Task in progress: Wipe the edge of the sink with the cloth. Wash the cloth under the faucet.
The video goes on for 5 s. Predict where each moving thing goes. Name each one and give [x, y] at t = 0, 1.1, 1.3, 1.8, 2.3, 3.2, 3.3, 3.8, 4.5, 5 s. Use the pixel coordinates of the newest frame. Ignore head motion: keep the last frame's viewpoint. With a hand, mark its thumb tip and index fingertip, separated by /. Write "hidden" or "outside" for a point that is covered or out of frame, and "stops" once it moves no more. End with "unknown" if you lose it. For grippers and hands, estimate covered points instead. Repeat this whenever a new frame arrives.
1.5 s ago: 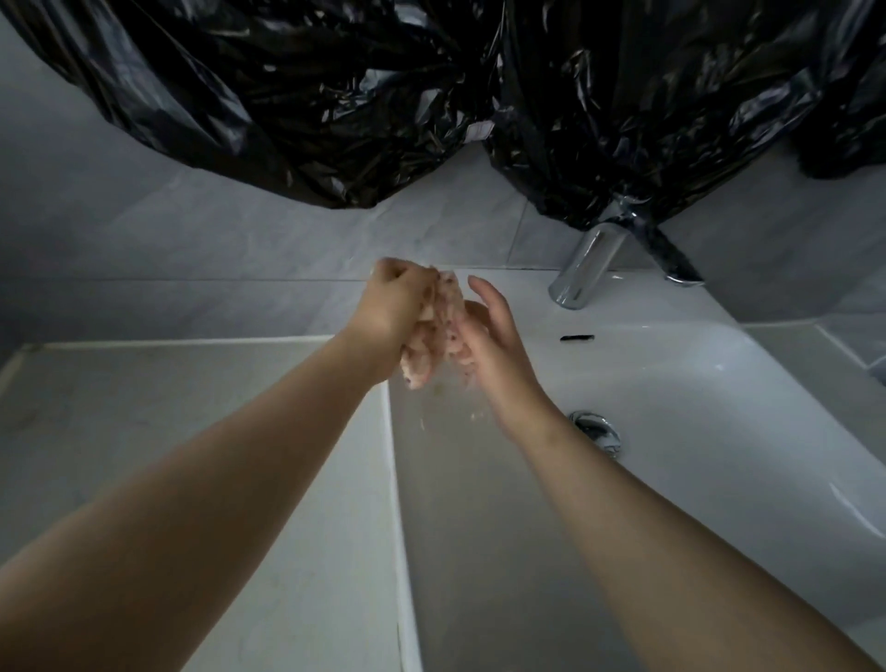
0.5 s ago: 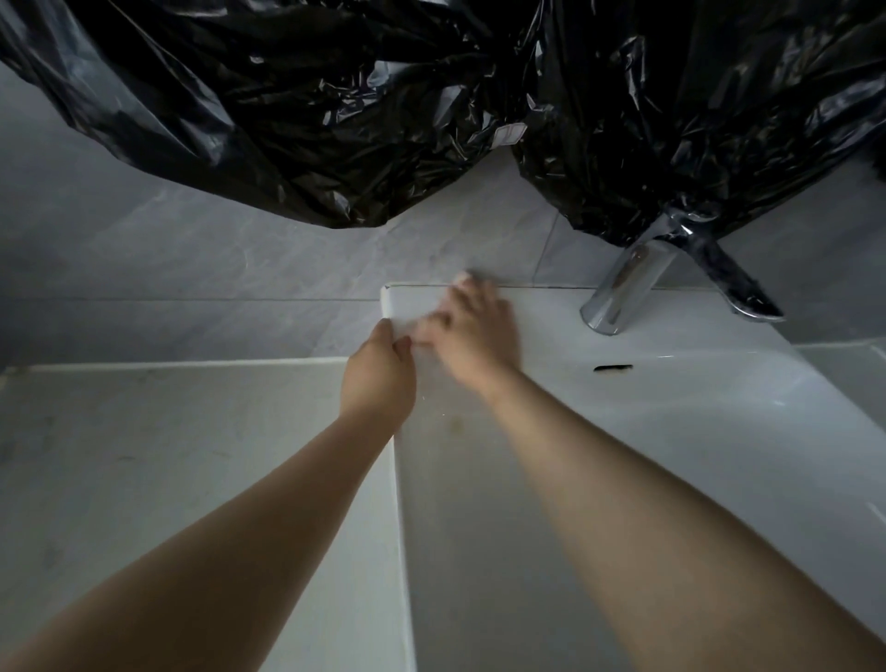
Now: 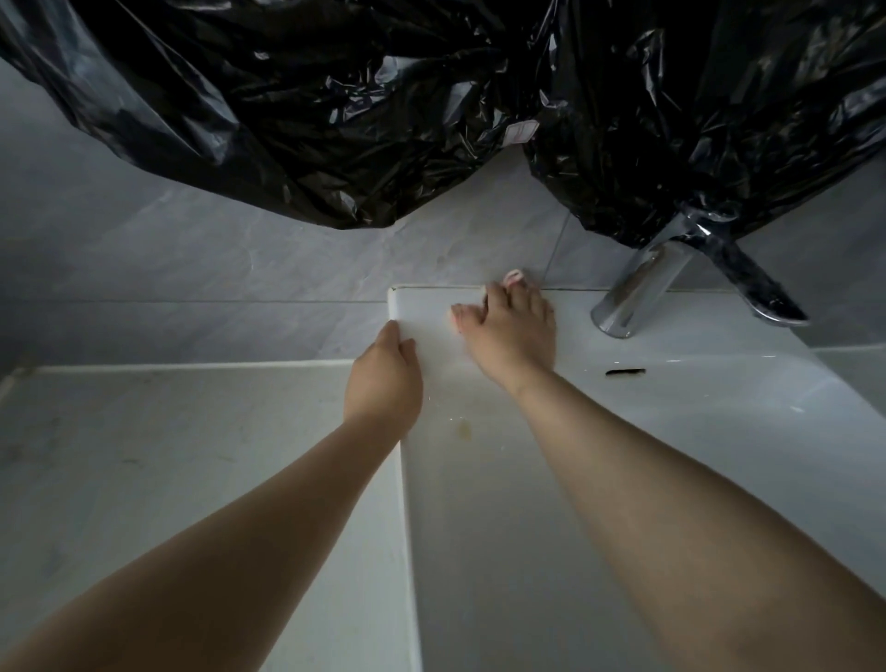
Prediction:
pink patterned cloth: [498, 294] [452, 491] [530, 592] [785, 482] [762, 408] [745, 411] [741, 413] [708, 456] [698, 460] [679, 435]
chrome faucet lever: [710, 218] [710, 218] [710, 218] [710, 218] [734, 204] [763, 168] stops
left hand: [399, 331]/[396, 326] [407, 419]/[402, 360] [439, 463]/[457, 399] [634, 419]/[672, 436] [728, 202]/[775, 202] [684, 329]/[711, 338] [707, 380]/[717, 372] [713, 397]/[707, 407] [666, 415]/[699, 398] [638, 414]/[639, 413]
right hand: [467, 302]/[490, 285] [450, 506]/[439, 503] [552, 568]/[523, 579] [775, 426]/[805, 442] [752, 346]/[767, 359] [747, 354]/[739, 381] [745, 358]/[728, 372] [703, 383]/[722, 414] [694, 406]/[711, 425] [715, 398]/[722, 415]

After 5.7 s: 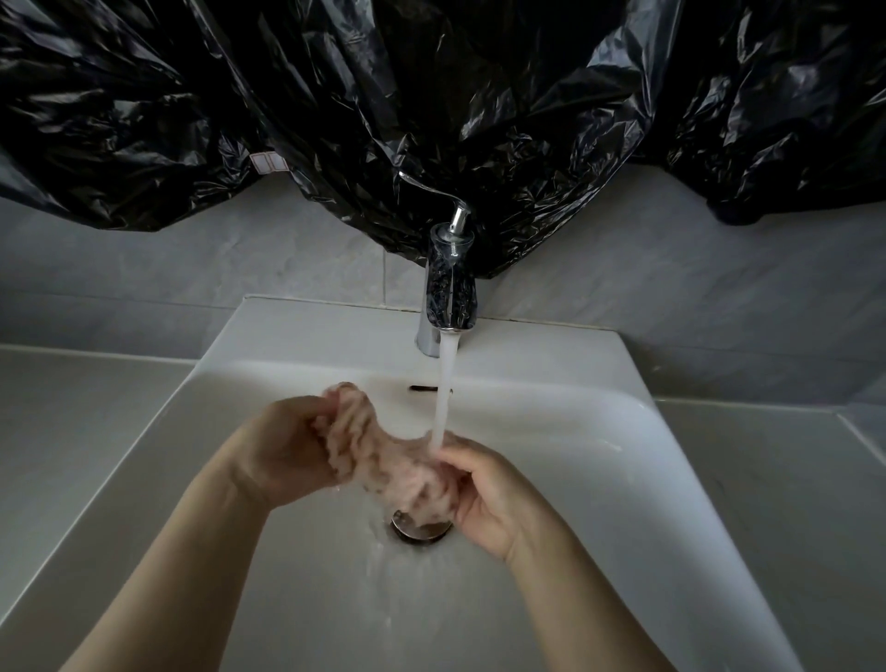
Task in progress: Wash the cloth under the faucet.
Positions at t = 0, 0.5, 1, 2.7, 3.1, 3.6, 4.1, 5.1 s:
pink patterned cloth: [395, 464] [478, 471] [418, 483] [452, 455] [439, 454] [435, 518] [428, 435] [429, 457]
left hand: [373, 402]/[364, 408] [459, 402]/[455, 443] [458, 425]/[451, 455] [435, 463]/[420, 402] [438, 403]/[431, 388] [447, 414]/[456, 450] [448, 442]/[440, 393] [440, 413]/[445, 419]
right hand: [425, 447]/[423, 447] [518, 412]/[521, 439] [437, 423]/[424, 401] [446, 423]/[451, 412] [452, 397]/[407, 421] [439, 392]/[433, 425] [449, 402]/[461, 378] [456, 394]/[461, 374]

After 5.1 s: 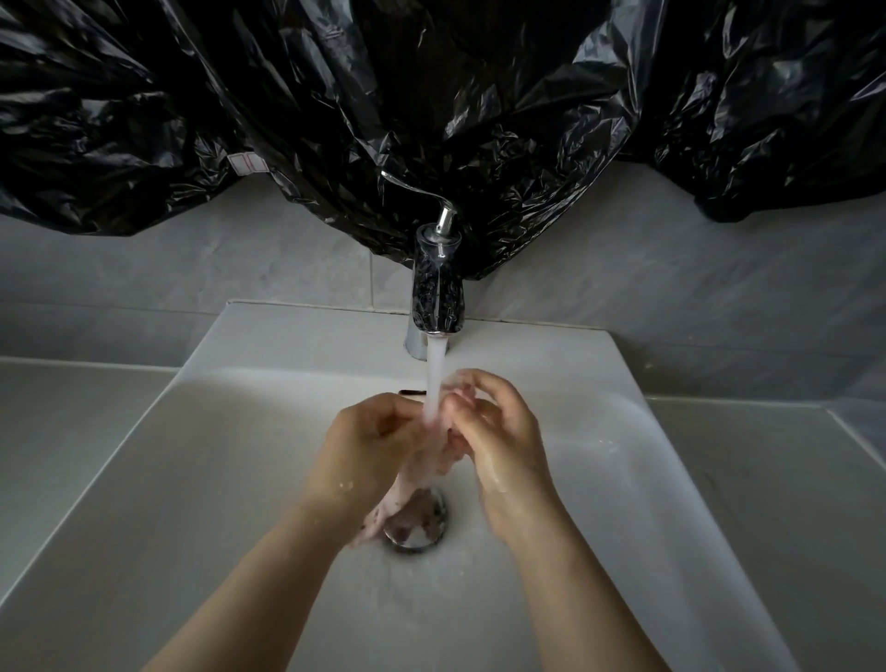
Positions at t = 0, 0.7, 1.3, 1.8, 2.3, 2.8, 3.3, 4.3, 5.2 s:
pink patterned cloth: [418, 464] [405, 485] [402, 480] [421, 433] [427, 514] [422, 454] [419, 487] [443, 443] [435, 447]
left hand: [429, 418]/[434, 424] [414, 408]/[429, 419] [404, 406]/[418, 417] [360, 391]/[377, 401] [403, 427]/[386, 387] [379, 407]/[376, 428] [431, 440]/[442, 473] [431, 444]/[434, 441] [422, 406]/[431, 443]
right hand: [445, 399]/[449, 378] [424, 402]/[418, 420] [433, 410]/[416, 399] [498, 384]/[499, 393] [488, 387]/[499, 383] [466, 410]/[467, 428] [432, 409]/[435, 425] [444, 408]/[442, 414] [440, 402]/[447, 394]

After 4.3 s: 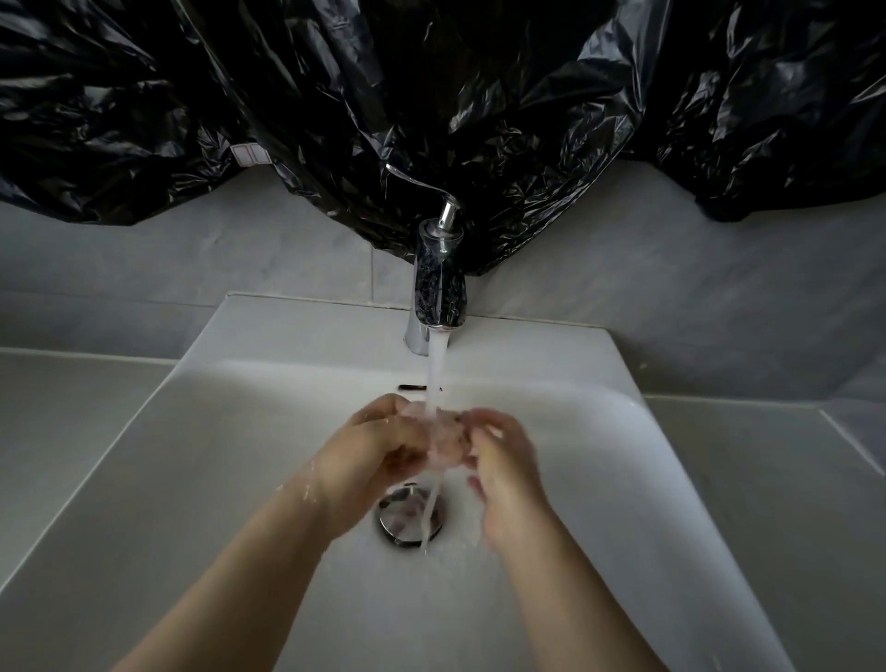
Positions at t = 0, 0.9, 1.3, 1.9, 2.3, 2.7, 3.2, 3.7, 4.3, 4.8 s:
pink patterned cloth: [443, 438] [435, 441] [434, 461] [412, 464] [417, 454] [432, 440] [388, 439] [421, 458] [410, 477] [404, 441]
chrome faucet lever: [421, 184] [421, 184] [421, 184] [421, 184] [423, 197] [406, 225] stops
left hand: [431, 438]/[435, 435] [422, 400]/[430, 437] [434, 419]/[424, 425] [427, 289]/[430, 236] [448, 262]/[407, 195] [392, 367]/[380, 340] [393, 453]/[412, 427] [416, 457]/[398, 451] [401, 475]/[400, 465] [408, 457]/[396, 452]
right hand: [444, 403]/[442, 409] [440, 397]/[447, 389] [445, 398]/[419, 425] [411, 441]/[397, 434] [421, 421]/[402, 429] [423, 419]/[424, 412] [438, 435]/[427, 391] [434, 431]/[440, 424] [418, 497]/[413, 499] [431, 429]/[431, 426]

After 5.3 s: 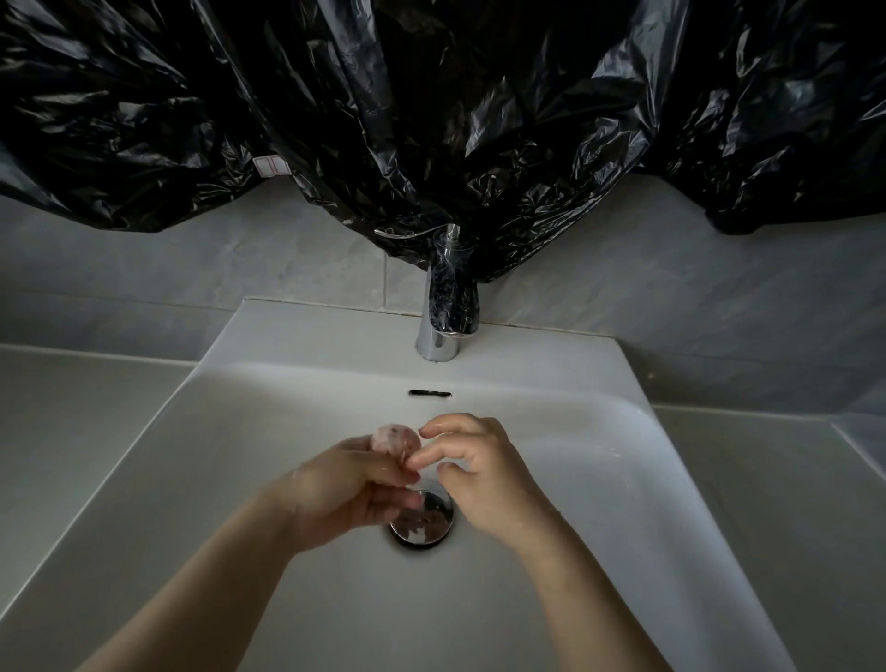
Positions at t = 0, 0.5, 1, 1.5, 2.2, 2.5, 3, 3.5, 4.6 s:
pink patterned cloth: [396, 443] [416, 459] hidden hidden hidden hidden [469, 456] [484, 421] [487, 469]
left hand: [420, 487]/[421, 460] [430, 523]/[426, 495] [409, 452]/[422, 451] [446, 438]/[464, 373] [473, 489]/[456, 453] [422, 413]/[437, 404] [446, 483]/[457, 417] [467, 349]/[438, 380] [438, 428]/[457, 362]
right hand: [447, 463]/[398, 460] [441, 508]/[421, 438] [469, 462]/[449, 467] [436, 491]/[437, 459] [499, 501]/[468, 415] [483, 453]/[467, 443] [463, 483]/[472, 440] [480, 377]/[486, 432] [536, 402]/[537, 403]

